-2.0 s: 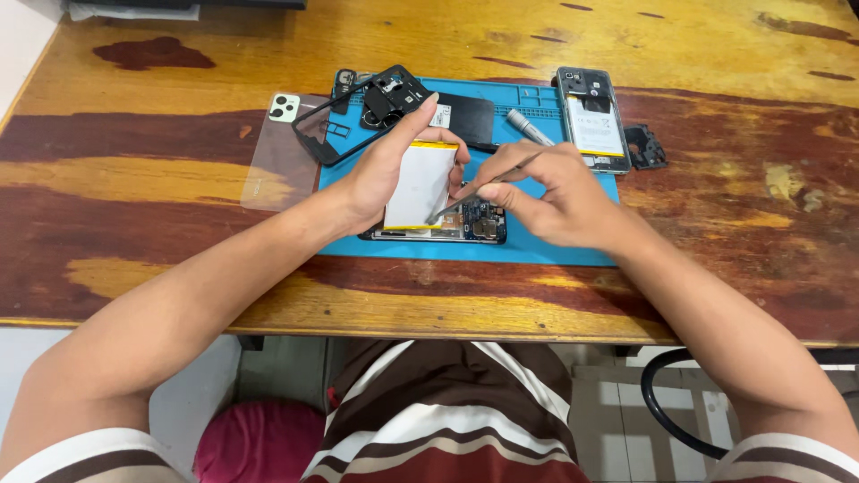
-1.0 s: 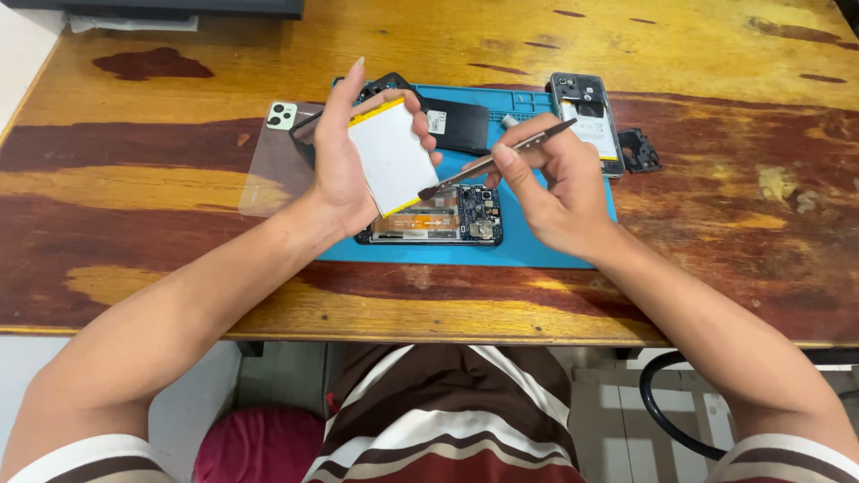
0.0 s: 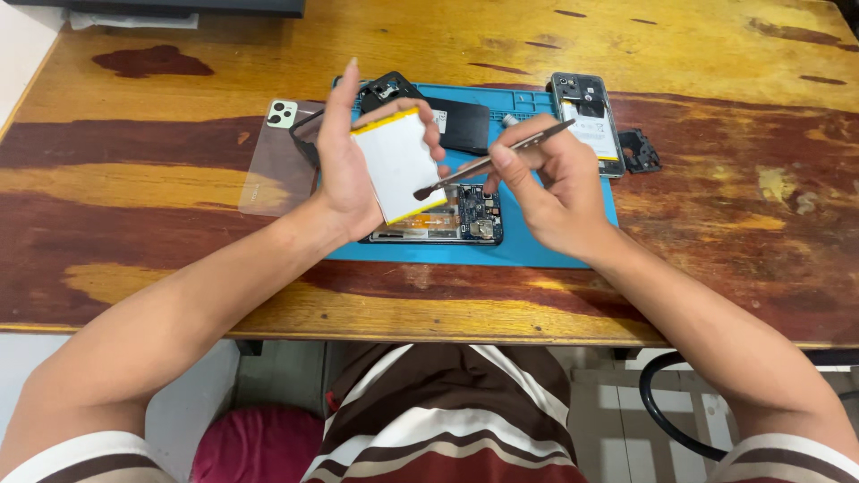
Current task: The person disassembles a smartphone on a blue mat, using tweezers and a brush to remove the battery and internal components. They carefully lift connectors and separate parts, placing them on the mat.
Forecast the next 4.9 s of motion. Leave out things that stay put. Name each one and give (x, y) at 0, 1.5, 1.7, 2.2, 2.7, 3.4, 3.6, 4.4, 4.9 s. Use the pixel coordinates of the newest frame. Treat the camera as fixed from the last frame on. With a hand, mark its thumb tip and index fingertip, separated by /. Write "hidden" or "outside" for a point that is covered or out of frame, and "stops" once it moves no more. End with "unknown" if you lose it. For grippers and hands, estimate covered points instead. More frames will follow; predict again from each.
white phone battery with yellow edges: (399, 165) (418, 195) (417, 195) (414, 187) (402, 172) (404, 181) (405, 183) (438, 180) (430, 167)
metal pry tool: (494, 158) (460, 221) (463, 226) (498, 169) (465, 172) (466, 174) (464, 185) (542, 113) (583, 76)
black long-handled brush: (493, 157) (493, 157) (493, 157) hidden hidden hidden hidden (496, 165) (521, 61)
left hand: (342, 66)/(423, 121) (398, 92)/(454, 164) (398, 91)/(455, 165) (383, 82)/(455, 141) (358, 63)/(441, 122) (366, 71)/(445, 137) (374, 78)/(445, 141) (484, 202)/(451, 155) (449, 136)/(440, 148)
right hand: (496, 157)/(498, 151) (462, 228)/(449, 223) (459, 235)/(447, 227) (498, 174)/(489, 158) (479, 193)/(468, 177) (485, 195)/(468, 181) (496, 196)/(474, 193) (512, 179)/(523, 162) (555, 95)/(557, 82)

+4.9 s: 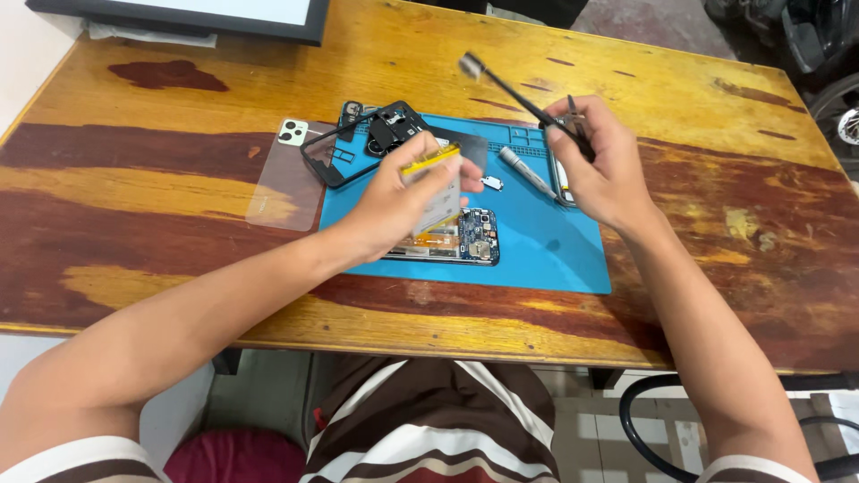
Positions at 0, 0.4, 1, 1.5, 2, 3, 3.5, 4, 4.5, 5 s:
white phone battery with yellow edges: (435, 192) (421, 194) (407, 182) (422, 211) (421, 210) (420, 210) (420, 211) (420, 211) (416, 205) (402, 182)
metal pry tool: (574, 118) hidden hidden hidden (537, 167) (512, 167) (524, 176) (498, 204) (481, 218) (483, 205)
black long-handled brush: (526, 103) (493, 157) (529, 134) (498, 176) stops
left hand: (454, 165)/(444, 174) (380, 107)/(456, 149) (375, 92)/(445, 140) (423, 128)/(464, 178) (424, 131)/(460, 177) (421, 129)/(457, 173) (417, 127)/(456, 173) (418, 126)/(456, 175) (405, 113)/(453, 162) (387, 101)/(437, 138)
right hand: (550, 133)/(552, 122) (519, 171)/(528, 177) (542, 148)/(557, 156) (524, 154)/(526, 152) (525, 169)/(516, 168) (502, 171)/(502, 175) (510, 177)/(508, 166) (484, 209)/(482, 192) (471, 229)/(469, 213) (477, 218)/(474, 196)

